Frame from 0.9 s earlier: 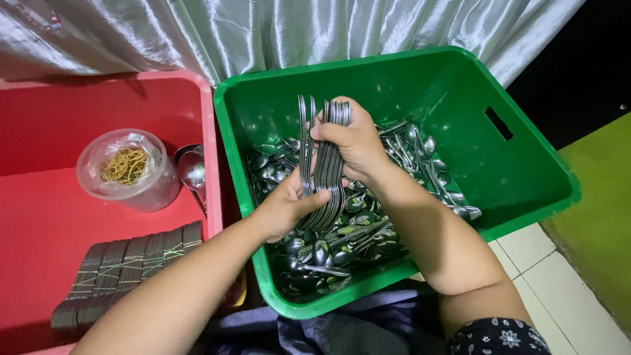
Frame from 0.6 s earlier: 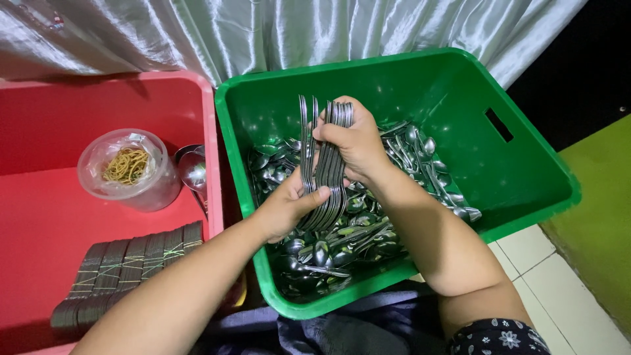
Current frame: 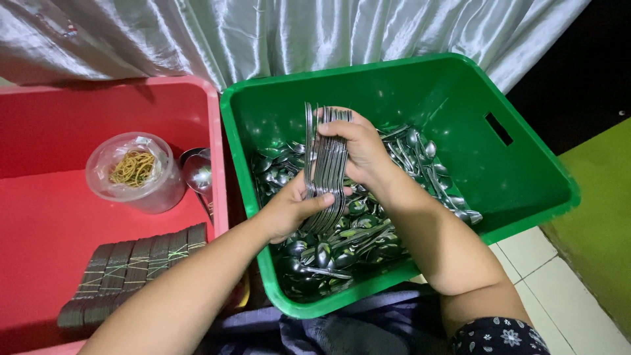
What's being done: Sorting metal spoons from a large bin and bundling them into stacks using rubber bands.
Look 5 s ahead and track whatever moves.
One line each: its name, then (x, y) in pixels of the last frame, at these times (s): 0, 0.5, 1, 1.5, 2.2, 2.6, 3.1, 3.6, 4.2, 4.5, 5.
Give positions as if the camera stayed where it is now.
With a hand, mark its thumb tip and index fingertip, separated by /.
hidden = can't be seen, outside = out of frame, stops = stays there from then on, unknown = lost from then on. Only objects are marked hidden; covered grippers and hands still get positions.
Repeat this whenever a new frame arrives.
stack of metal spoons: (326, 168) (323, 172) (240, 172) (13, 225) (42, 223) (104, 225) outside (158, 240) (178, 264) (39, 218) (32, 207)
yellow rubber band: hidden hidden hidden hidden (95, 117) (53, 183) outside (141, 230) (161, 249) (61, 223) (18, 184)
left hand: (334, 198)/(339, 169) (345, 220)/(349, 207) (270, 200)/(276, 207) (68, 219)/(91, 221) (87, 223)/(105, 217) (140, 242)/(153, 235) outside (156, 261)/(152, 285) (178, 324)/(183, 310) (78, 224)/(98, 222) (89, 215)/(89, 198)
right hand: (322, 131)/(321, 111) (323, 126)/(294, 126) (231, 75)/(221, 140) (155, 163)/(160, 162) (109, 107)/(89, 112) (50, 203)/(10, 179) (134, 94)/outside (80, 219)/(47, 174) (95, 240)/(63, 212) (63, 143)/(64, 112) (86, 101)/(44, 135)

